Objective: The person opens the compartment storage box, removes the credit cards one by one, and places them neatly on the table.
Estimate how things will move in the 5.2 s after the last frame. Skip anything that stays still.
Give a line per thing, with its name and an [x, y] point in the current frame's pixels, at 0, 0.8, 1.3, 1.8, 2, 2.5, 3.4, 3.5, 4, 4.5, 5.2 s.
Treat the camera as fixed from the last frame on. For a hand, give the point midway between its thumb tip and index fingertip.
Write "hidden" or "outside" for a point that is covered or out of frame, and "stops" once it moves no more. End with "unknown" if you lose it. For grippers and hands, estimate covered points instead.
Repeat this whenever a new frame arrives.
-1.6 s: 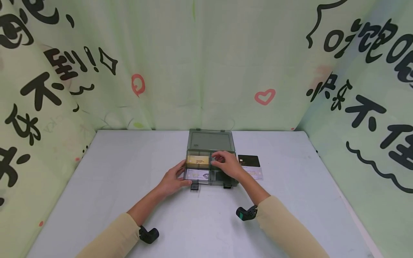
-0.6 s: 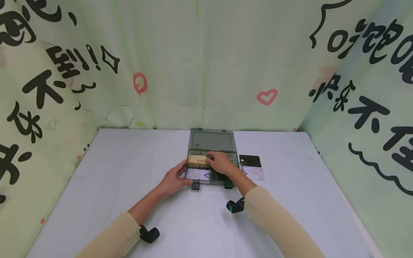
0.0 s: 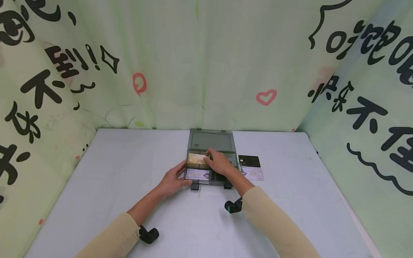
yellow credit card: [199, 160] [201, 159] [203, 155] [207, 152] [211, 152] [224, 153] [245, 159] [248, 160] [261, 163] [270, 169] [274, 174]
right hand: [210, 156] [215, 157] [217, 154] [223, 151] [226, 151] [238, 151] [259, 156] [262, 156] [273, 160] [283, 164] [284, 170]

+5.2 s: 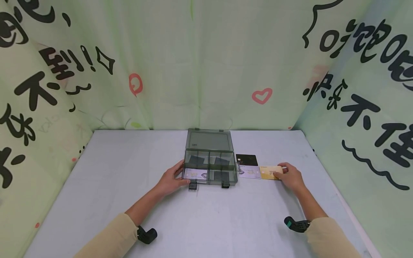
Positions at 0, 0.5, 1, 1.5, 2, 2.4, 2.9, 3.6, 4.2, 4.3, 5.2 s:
right hand: [281, 168] [280, 170] [277, 166] [265, 160] [254, 160] [244, 160] [231, 160] [216, 167] [211, 170] [210, 171] [206, 172]

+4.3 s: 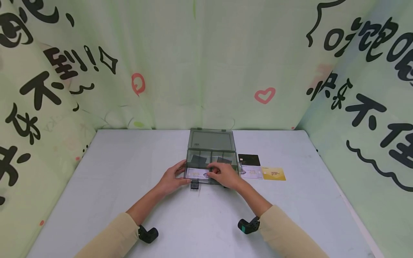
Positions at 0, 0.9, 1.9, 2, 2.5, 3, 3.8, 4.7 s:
pale lilac credit card: [197, 173] [198, 174] [197, 173] [197, 173] [198, 174] [199, 169] [208, 173] [225, 164]
right hand: [212, 171] [208, 171] [208, 173] [208, 174] [211, 181] [210, 171] [220, 164] [238, 158]

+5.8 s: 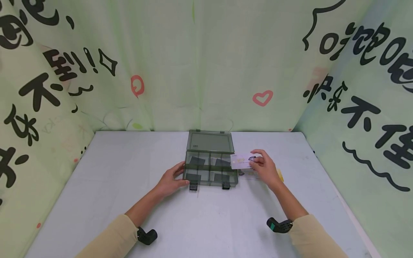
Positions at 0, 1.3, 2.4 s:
pale lilac credit card: [243, 161] [264, 161] [268, 160]
right hand: [255, 157] [276, 156] [281, 155]

